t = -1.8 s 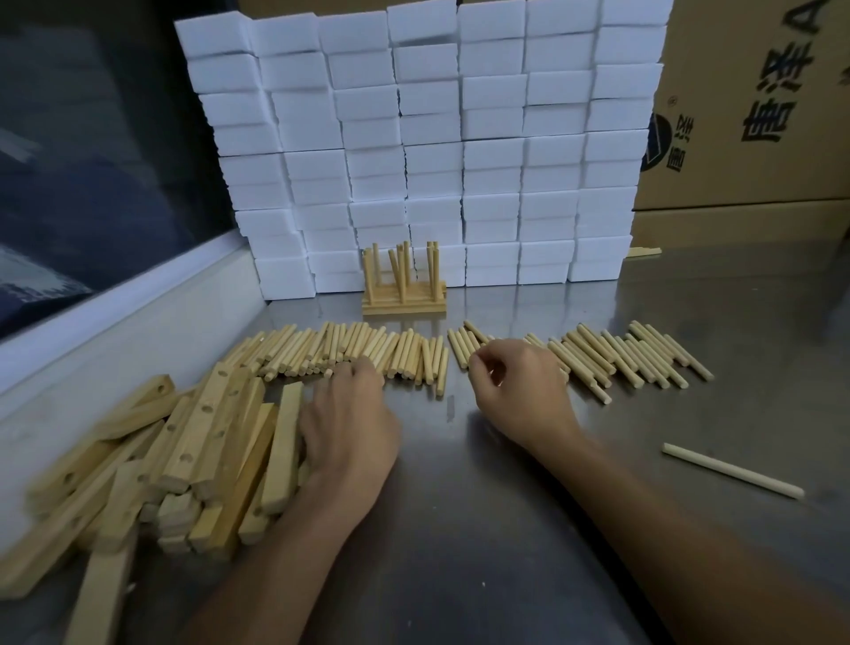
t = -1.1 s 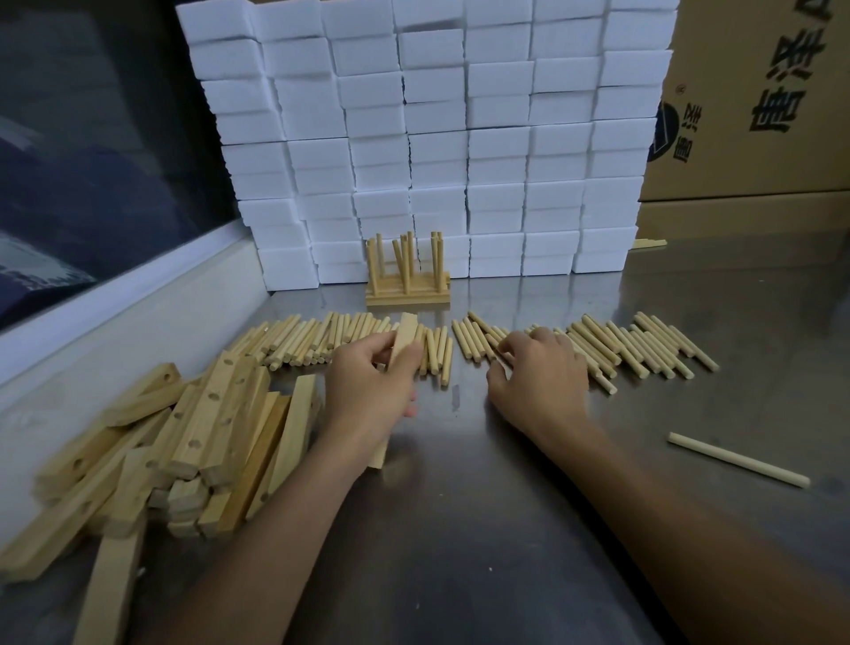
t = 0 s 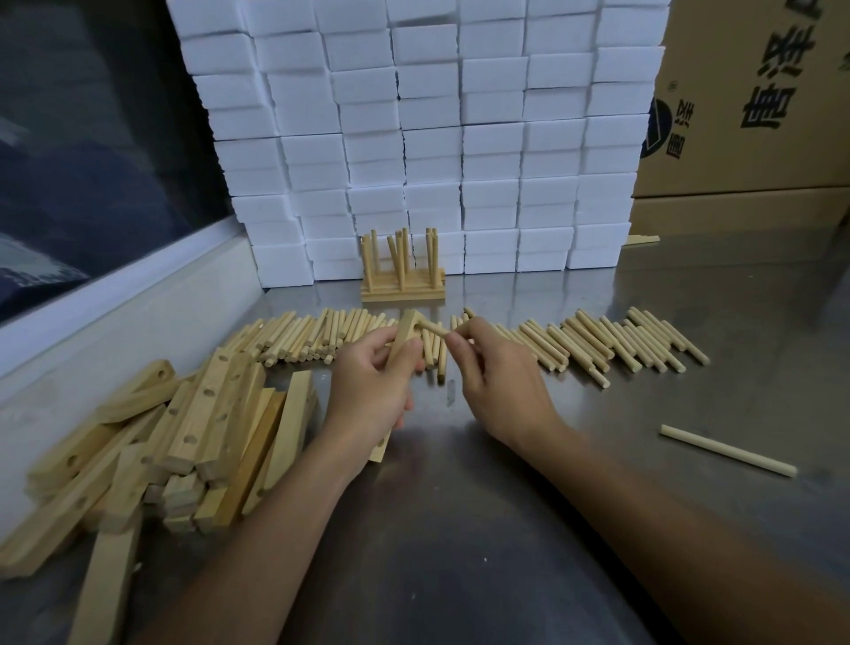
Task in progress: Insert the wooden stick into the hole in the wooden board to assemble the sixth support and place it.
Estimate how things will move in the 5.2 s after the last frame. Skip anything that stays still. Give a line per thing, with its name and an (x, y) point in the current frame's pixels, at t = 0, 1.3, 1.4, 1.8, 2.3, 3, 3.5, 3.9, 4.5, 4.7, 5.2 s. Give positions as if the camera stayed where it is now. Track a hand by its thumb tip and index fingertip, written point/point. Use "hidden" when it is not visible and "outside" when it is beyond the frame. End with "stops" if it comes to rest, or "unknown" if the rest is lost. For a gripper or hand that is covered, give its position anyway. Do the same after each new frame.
wooden bar with holes: (394, 383) (427, 381) (425, 385) (396, 370) (395, 366) (398, 365) (416, 371) stops
round wooden stick: (449, 335) (470, 311) (455, 306) (399, 286) (408, 287) (410, 282) (431, 285) (437, 287) (446, 291) stops
round wooden stick: hidden hidden hidden hidden (453, 358) (479, 325) (450, 325) (445, 321) (434, 325) stops
left hand: (413, 333)/(422, 328) (440, 366)/(435, 341) (438, 379)/(433, 348) (408, 361)/(416, 353) (402, 355)/(399, 344) (403, 350)/(409, 343) (425, 369)/(443, 360) (428, 371)/(446, 362) (430, 377)/(445, 373) stops
right hand: (450, 333)/(455, 350) (460, 314)/(458, 313) (458, 324)/(452, 307) (425, 380)/(425, 358) (443, 375)/(451, 372) (455, 333)/(459, 337) (437, 329)/(430, 339) (432, 329)/(433, 339) (423, 331)/(431, 340) (427, 331)/(438, 347) (414, 330)/(436, 346)

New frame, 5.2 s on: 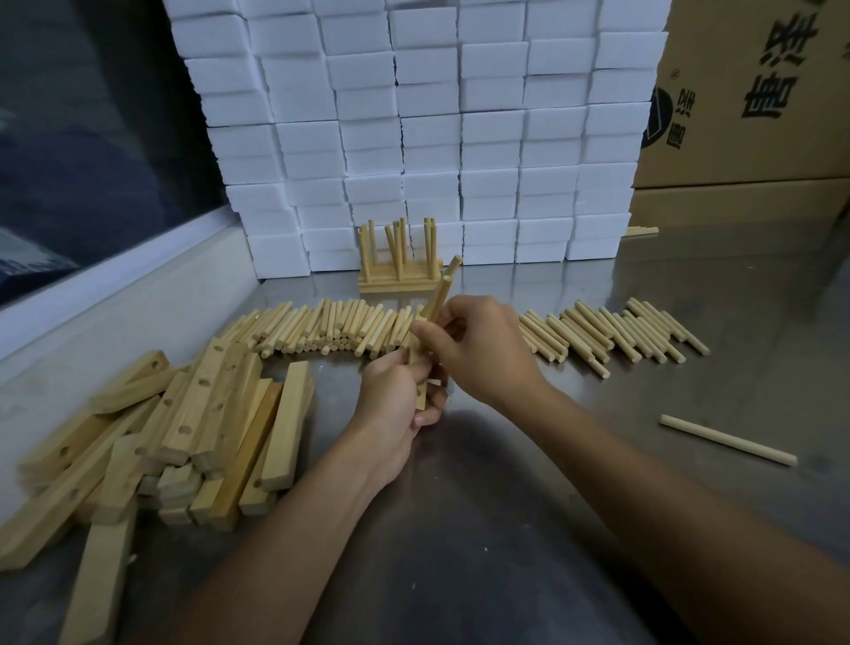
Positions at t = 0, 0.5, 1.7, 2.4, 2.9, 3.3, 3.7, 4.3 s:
wooden bar with holes: (418, 366) (394, 363) (381, 372) stops
round wooden stick: (445, 282) (393, 282) (359, 293) (366, 289) stops
round wooden stick: (432, 310) (392, 309) (372, 316) (378, 315) stops
round wooden stick: hidden hidden (458, 343) (444, 344) (418, 359) (417, 359) (413, 360) (411, 355)
left hand: (426, 363)/(443, 361) (399, 352)/(409, 354) (372, 344)/(391, 352) (376, 341)/(395, 352) (372, 343)/(402, 347) (371, 343)/(407, 340) (371, 345)/(415, 341) (365, 342)/(411, 344)
right hand: (413, 319)/(435, 336) (435, 348)/(448, 353) (459, 333)/(463, 305) (483, 309)/(455, 324) (443, 308)/(445, 318) (428, 320)/(435, 328) (406, 345)/(413, 346) (396, 363)/(395, 364)

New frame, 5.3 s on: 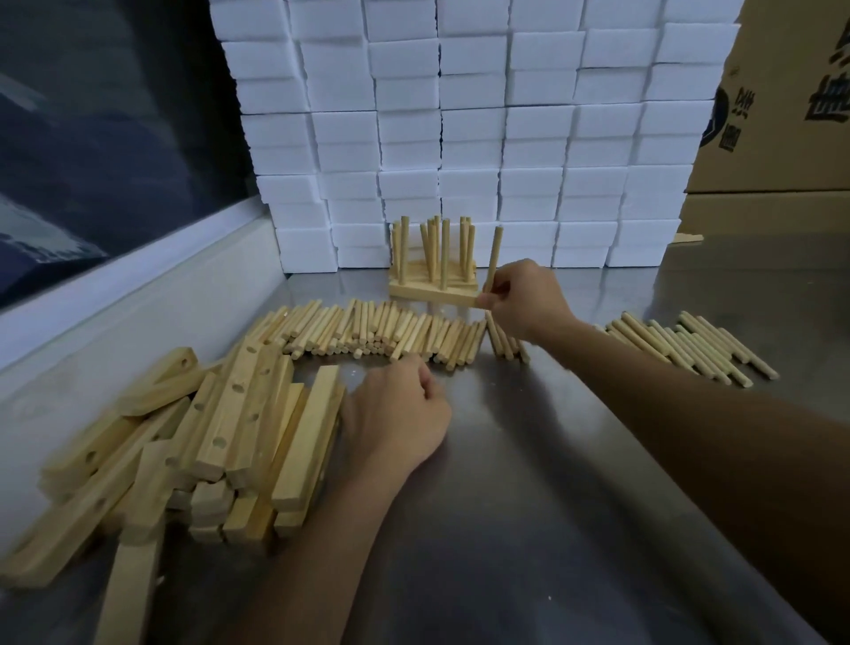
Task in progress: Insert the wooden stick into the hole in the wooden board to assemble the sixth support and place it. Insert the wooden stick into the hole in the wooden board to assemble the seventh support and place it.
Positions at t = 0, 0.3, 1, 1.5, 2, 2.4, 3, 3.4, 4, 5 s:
wooden bar with holes: (309, 435) (309, 435) (309, 435) (309, 435) (309, 435) (308, 428) (387, 424) (445, 422) (452, 387) (455, 381)
round wooden stick: (493, 261) (477, 264) stops
left hand: (427, 374)/(430, 385) (423, 366)/(422, 382) (427, 369)/(426, 374) (427, 373)/(427, 383) (430, 363)/(430, 378) (353, 382)/(341, 360) (407, 330)/(408, 312) (438, 362)/(442, 332) (445, 353)/(453, 331) (443, 350)/(459, 350)
right hand: (479, 294)/(485, 301) (473, 297)/(479, 294) (474, 288)/(477, 289) (509, 298)/(505, 301) (564, 342)/(554, 345) (547, 349)/(539, 355) (546, 349)/(538, 355) (545, 349)/(538, 356) (563, 340)/(559, 334) (575, 365)/(576, 335)

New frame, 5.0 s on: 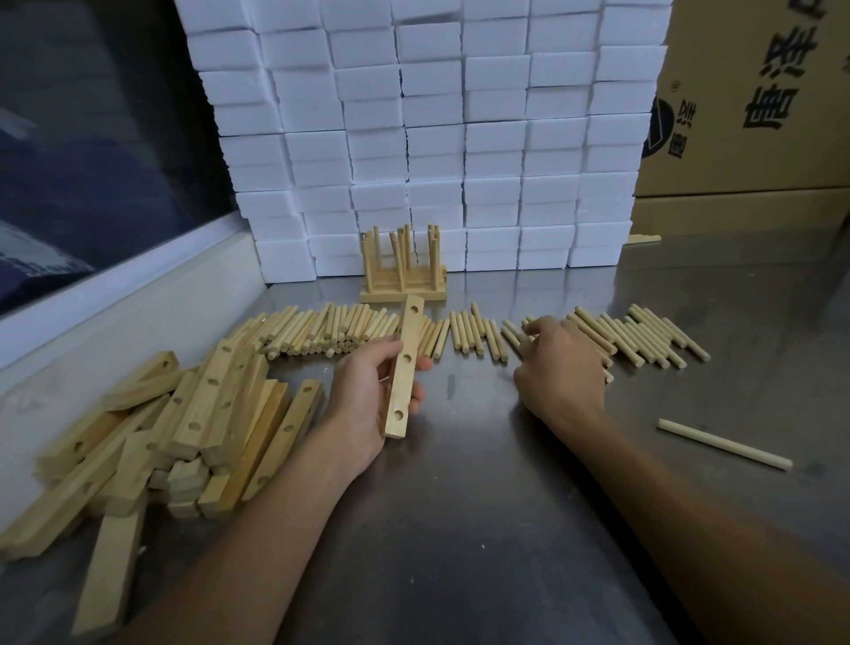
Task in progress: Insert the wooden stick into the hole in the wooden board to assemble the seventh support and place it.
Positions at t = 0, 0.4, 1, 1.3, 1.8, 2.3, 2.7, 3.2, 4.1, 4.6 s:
wooden bar with holes: (404, 366) (406, 368) (419, 371) (421, 369) (413, 352) (420, 357) (428, 353) (413, 355) (404, 364) (388, 356)
round wooden stick: hidden (524, 329) (495, 318) (463, 329) (469, 335) (474, 340) (483, 334) (450, 301) (424, 284) (388, 275)
round wooden stick: hidden hidden hidden hidden hidden hidden hidden hidden (484, 310) (440, 355)
left hand: (402, 342)/(417, 343) (411, 335)/(420, 343) (430, 339)/(431, 320) (433, 340)/(439, 325) (431, 339)/(422, 309) (437, 349)/(428, 313) (442, 360)/(437, 309) (416, 351)/(420, 362) (418, 358)/(423, 363) (402, 339)/(409, 351)
right hand: (526, 354)/(527, 327) (498, 310)/(514, 329) (489, 322)/(488, 316) (464, 334)/(458, 317) (468, 336)/(460, 322) (476, 340)/(471, 341) (481, 331)/(472, 329) (531, 301)/(524, 332) (505, 325)/(503, 324) (473, 349)/(463, 347)

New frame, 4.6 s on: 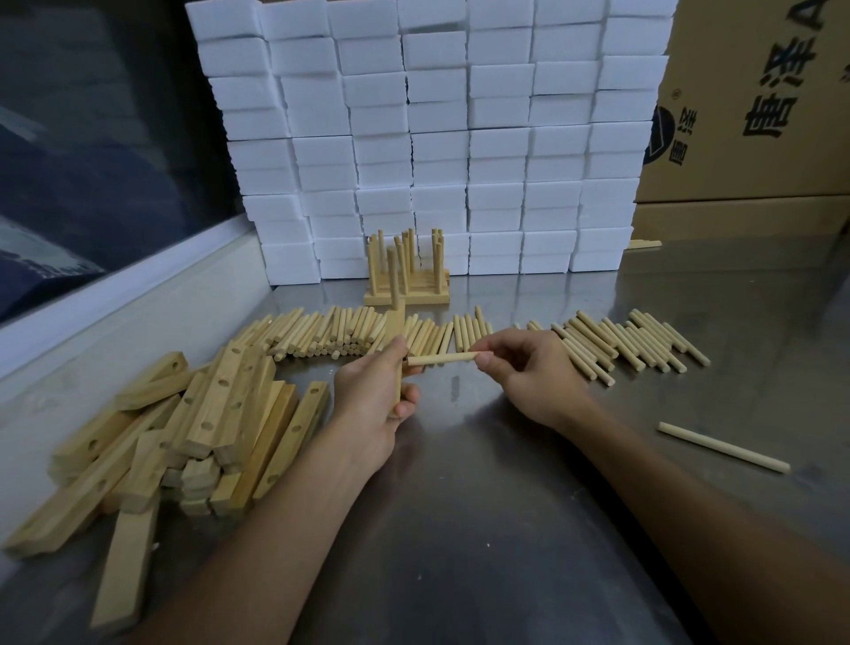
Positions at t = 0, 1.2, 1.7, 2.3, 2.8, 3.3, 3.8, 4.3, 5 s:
wooden bar with holes: (394, 359) (419, 363) (437, 365) (437, 368) (433, 370) (423, 373) (420, 374) (407, 371) (402, 369)
round wooden stick: (394, 279) (427, 286) (463, 292) (471, 300) (451, 294) (433, 290) (426, 294) (400, 289) (394, 288)
round wooden stick: (445, 358) (484, 330) (479, 330) (465, 336) (450, 325) (430, 324) (426, 323) (403, 318) (403, 314)
round wooden stick: hidden hidden hidden hidden hidden hidden (506, 324) (441, 362) (484, 355)
left hand: (407, 342)/(414, 354) (440, 365)/(448, 359) (449, 377)/(461, 359) (451, 383)/(466, 366) (432, 362)/(453, 360) (423, 361)/(442, 362) (432, 362)/(440, 362) (413, 356)/(428, 355) (405, 360)/(423, 351)
right hand: (477, 353)/(468, 350) (469, 328)/(457, 337) (458, 339)/(454, 342) (445, 336)/(453, 345) (452, 341)/(458, 368) (511, 351)/(533, 354) (530, 331)/(535, 333) (464, 382)/(463, 370) (466, 362)/(466, 360)

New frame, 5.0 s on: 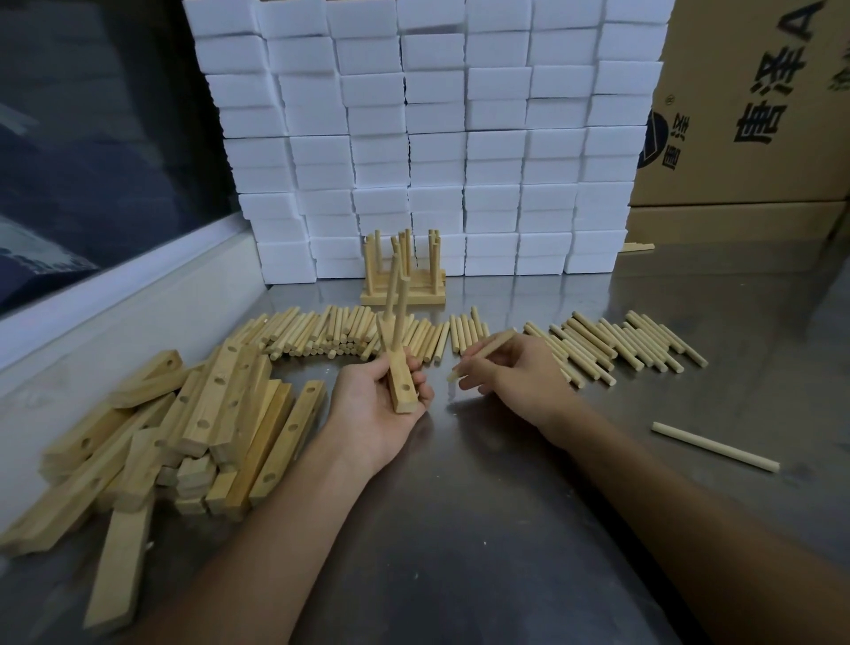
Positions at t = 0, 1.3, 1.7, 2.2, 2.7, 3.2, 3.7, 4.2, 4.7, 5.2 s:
wooden bar with holes: (398, 368) (400, 370) (399, 369) (388, 353) (397, 347) (401, 293) (398, 305) stops
round wooden stick: (392, 287) (406, 294) (405, 296) (368, 290) (369, 284) (370, 251) (368, 270) stops
round wooden stick: (400, 314) (415, 321) (415, 324) (411, 307) (419, 300) (409, 254) (401, 273) stops
round wooden stick: (481, 355) (420, 358) (425, 355) (455, 330) (465, 315) (449, 256) (436, 274) stops
left hand: (402, 359)/(420, 350) (391, 363)/(423, 356) (390, 361)/(425, 356) (396, 353)/(411, 347) (411, 354)/(406, 343) (406, 372)/(408, 380) (408, 370)/(407, 374) (410, 371)/(411, 375) (409, 372)/(409, 375) (415, 379)/(416, 385)
right hand: (462, 362)/(462, 360) (408, 371)/(406, 370) (411, 367)/(410, 370) (444, 341)/(448, 356) (453, 350)/(449, 350) (449, 287)/(449, 285) (432, 297)/(443, 306) (421, 298)/(439, 305) (444, 292)/(446, 306) (490, 340)/(489, 358)

